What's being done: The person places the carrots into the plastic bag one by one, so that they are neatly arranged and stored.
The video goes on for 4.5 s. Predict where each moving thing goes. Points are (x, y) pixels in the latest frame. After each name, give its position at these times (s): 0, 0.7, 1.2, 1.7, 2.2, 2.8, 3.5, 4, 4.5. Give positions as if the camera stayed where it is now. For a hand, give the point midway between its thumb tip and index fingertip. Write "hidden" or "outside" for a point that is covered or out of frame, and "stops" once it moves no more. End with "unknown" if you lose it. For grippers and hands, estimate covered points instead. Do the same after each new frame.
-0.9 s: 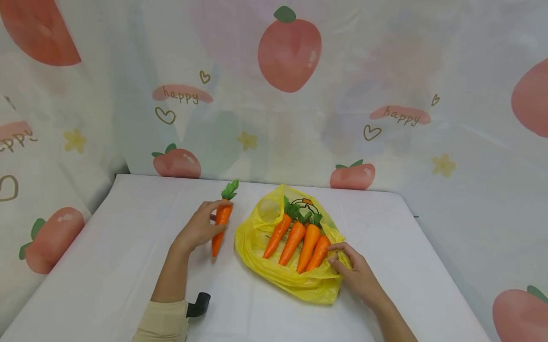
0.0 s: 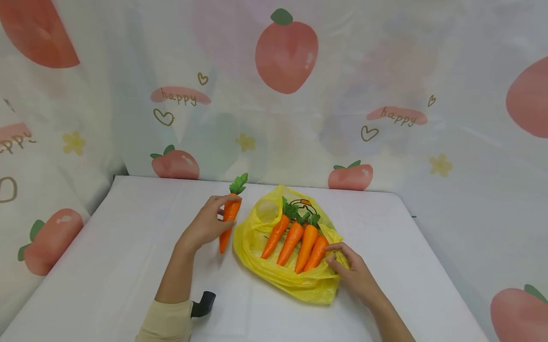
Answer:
orange carrot with green leaves: (230, 216) (242, 209) (253, 207) (261, 208) (269, 210) (280, 215) (291, 225) (296, 232) (299, 240)
left hand: (248, 211) (261, 204) (272, 204) (280, 204) (288, 206) (300, 212) (311, 222) (316, 230) (319, 235)

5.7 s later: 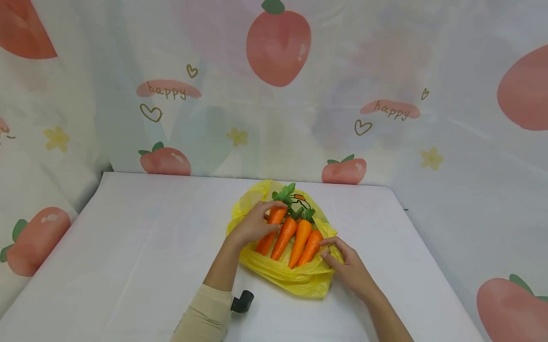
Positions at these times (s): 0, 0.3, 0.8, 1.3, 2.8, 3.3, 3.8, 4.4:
orange carrot with green leaves: (273, 220) (271, 220) (266, 217) (261, 218) (260, 220) stops
left hand: (293, 217) (288, 215) (282, 213) (277, 214) (275, 215) (277, 214) stops

